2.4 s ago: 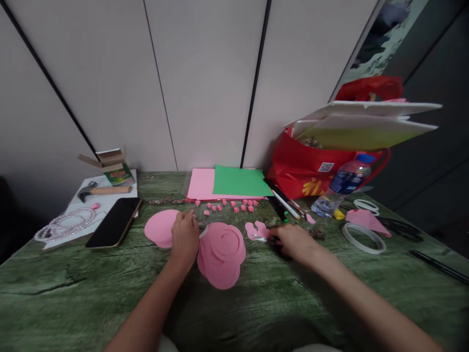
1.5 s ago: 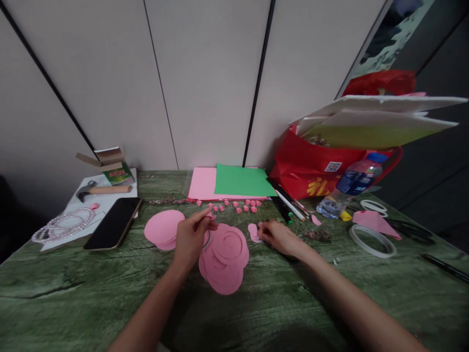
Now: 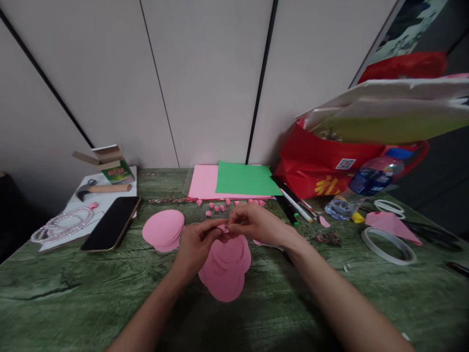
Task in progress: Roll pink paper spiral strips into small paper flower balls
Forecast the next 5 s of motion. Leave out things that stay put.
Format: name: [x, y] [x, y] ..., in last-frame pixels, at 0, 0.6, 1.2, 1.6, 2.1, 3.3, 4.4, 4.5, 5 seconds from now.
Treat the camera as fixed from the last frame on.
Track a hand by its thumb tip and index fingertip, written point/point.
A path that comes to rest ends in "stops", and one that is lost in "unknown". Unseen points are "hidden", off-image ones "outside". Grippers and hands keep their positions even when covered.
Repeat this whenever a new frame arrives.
right hand: [230, 229]/[232, 235] [224, 226]/[227, 231] [232, 223]/[233, 228] [231, 224]/[229, 232] [234, 227]/[231, 234] [232, 230]/[231, 236] [251, 237]/[255, 241] [242, 232]/[255, 237] [232, 224]/[230, 227]

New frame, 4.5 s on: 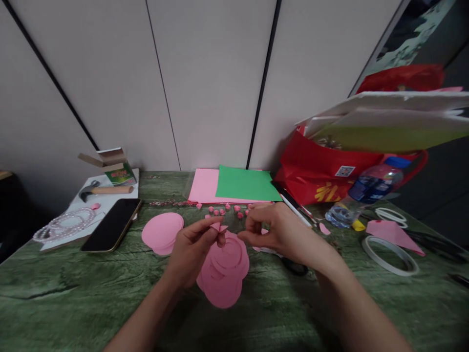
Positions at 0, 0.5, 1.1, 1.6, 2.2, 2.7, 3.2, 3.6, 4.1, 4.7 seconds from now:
small pink paper flower ball: [219, 227] [222, 231] [224, 232] [220, 235] [216, 226] [207, 213] [188, 204] stops
left hand: [223, 229]/[226, 219] [224, 232]/[228, 221] [227, 235]/[235, 234] [226, 236]/[227, 233] [217, 229]/[222, 232] [198, 222]/[204, 220] [170, 219]/[168, 213] [169, 218]/[167, 213] [196, 225]/[198, 212] [194, 234]/[194, 236]
right hand: [240, 237]/[253, 243] [231, 228]/[228, 231] [228, 229]/[222, 232] [224, 242]/[217, 235] [221, 235]/[213, 229] [211, 217]/[213, 218] [189, 211]/[190, 209] [189, 211]/[192, 207] [247, 190]/[243, 184] [238, 246]/[236, 238]

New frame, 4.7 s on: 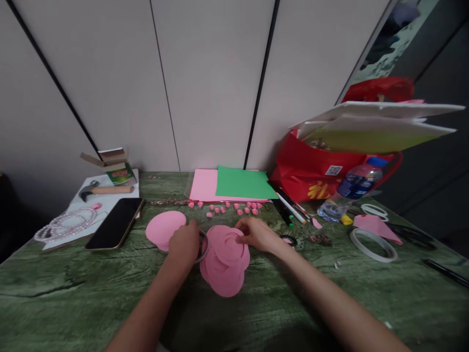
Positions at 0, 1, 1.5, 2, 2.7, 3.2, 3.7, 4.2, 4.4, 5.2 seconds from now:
pink paper spiral strip: [230, 245] [224, 221] [222, 232] [219, 237] [224, 237] stops
left hand: [197, 230]/[197, 233] [224, 218]/[224, 209] [219, 218]/[221, 215] [219, 218]/[221, 217] [222, 219]/[223, 222] [224, 220]/[223, 226] [225, 221]/[224, 228] [224, 221]/[224, 227] [224, 220]/[224, 227] [221, 217]/[219, 221]
right hand: [239, 241]/[237, 233] [233, 217]/[229, 204] [224, 219]/[224, 220] [223, 213]/[221, 214] [224, 216]/[220, 222] [226, 221]/[221, 217] [224, 219]/[221, 219] [224, 220]/[220, 218] [225, 219]/[221, 220] [229, 211]/[222, 210]

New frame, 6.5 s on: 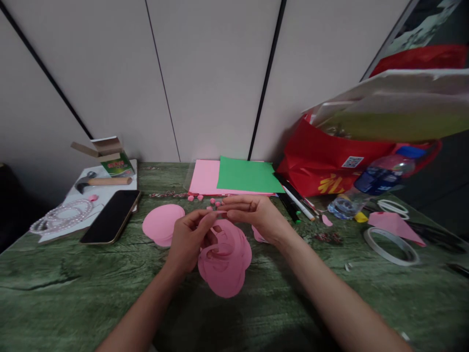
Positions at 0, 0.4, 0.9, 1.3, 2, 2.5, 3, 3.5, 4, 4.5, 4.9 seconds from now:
pink paper spiral strip: [221, 241] [220, 241] [223, 243] [224, 245] [226, 249] [232, 246] [233, 252] [231, 258] [225, 255] [225, 246] [225, 241]
left hand: [219, 215]/[218, 218] [219, 215]/[219, 219] [221, 216]/[221, 220] [225, 220]/[225, 229] [229, 223]/[230, 220] [228, 225]/[232, 218] [229, 229]/[235, 227] [234, 239]/[236, 253] [227, 224]/[223, 239] [225, 223]/[229, 225] [221, 218]/[224, 226]
right hand: [228, 216]/[222, 202] [226, 215]/[223, 203] [225, 214]/[227, 201] [226, 217]/[227, 201] [226, 224]/[230, 210] [225, 226]/[230, 213] [226, 240]/[231, 220] [226, 262]/[221, 227] [220, 226]/[219, 226] [221, 219]/[217, 221] [225, 214]/[224, 217]

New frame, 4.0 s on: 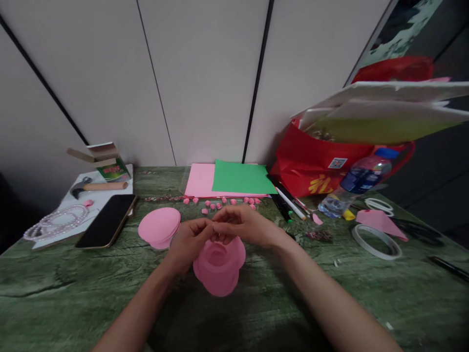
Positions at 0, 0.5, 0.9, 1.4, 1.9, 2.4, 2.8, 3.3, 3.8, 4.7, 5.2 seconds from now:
pink paper spiral strip: [218, 254] [218, 246] [218, 241] [218, 240] [218, 244] [219, 244] [220, 243] stops
left hand: [220, 225]/[217, 240] [218, 224]/[222, 226] [214, 219]/[217, 227] [214, 218]/[216, 230] [216, 220]/[217, 229] [214, 219]/[217, 231] [215, 220]/[218, 230] [215, 220]/[219, 230] stops
right hand: [212, 226]/[212, 227] [215, 221]/[210, 222] [218, 215]/[216, 218] [219, 214]/[226, 209] [217, 223]/[226, 219] [223, 220]/[224, 218] [226, 220]/[222, 216] [224, 217]/[224, 211] [219, 220]/[224, 214] [222, 218]/[222, 217] [222, 219]/[225, 214]

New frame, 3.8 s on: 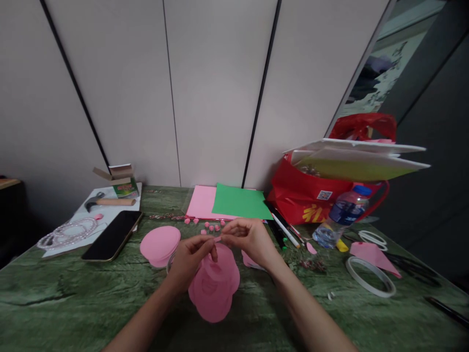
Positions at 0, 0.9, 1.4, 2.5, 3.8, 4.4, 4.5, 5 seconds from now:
right hand: [218, 239]/[223, 235] [221, 238]/[220, 237] [221, 238]/[224, 235] [223, 239]/[222, 234] [224, 235]/[224, 232] [227, 234]/[227, 228] stops

